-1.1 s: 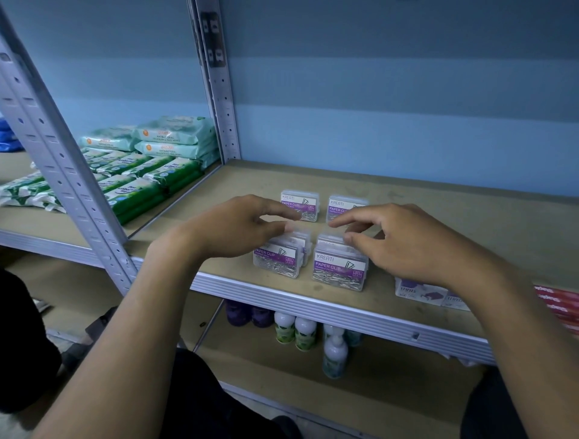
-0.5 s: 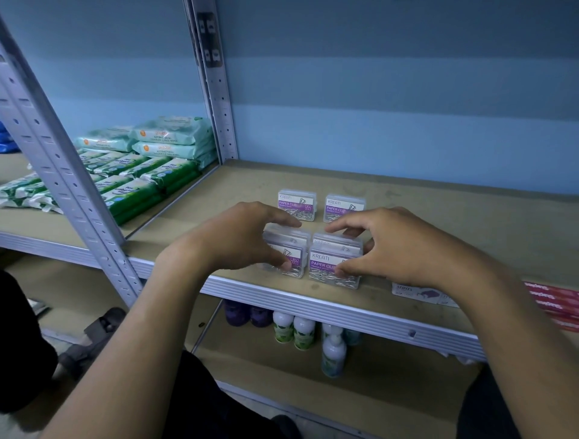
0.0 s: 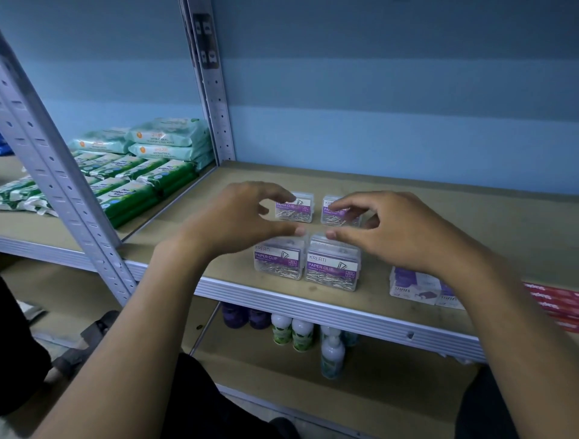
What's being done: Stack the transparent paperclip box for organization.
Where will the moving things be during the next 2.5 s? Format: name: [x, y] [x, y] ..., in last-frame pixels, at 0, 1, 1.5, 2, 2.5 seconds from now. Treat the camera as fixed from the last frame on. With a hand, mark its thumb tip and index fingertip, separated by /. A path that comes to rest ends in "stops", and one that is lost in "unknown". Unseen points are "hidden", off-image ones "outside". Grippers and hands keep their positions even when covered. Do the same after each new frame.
clear paperclip box with purple label: [295, 207] [296, 208] [298, 211] [292, 221] [293, 229]
clear paperclip box with purple label: [342, 211] [341, 213] [339, 215] [337, 226] [335, 233]
left hand: [306, 230]/[299, 198] [293, 206]/[304, 195] [294, 204]/[305, 195] [290, 215]/[302, 206] [289, 220]/[300, 219]
right hand: [324, 234]/[326, 204] [353, 209]/[336, 195] [354, 208]/[334, 194] [349, 219]/[330, 206] [347, 228]/[326, 223]

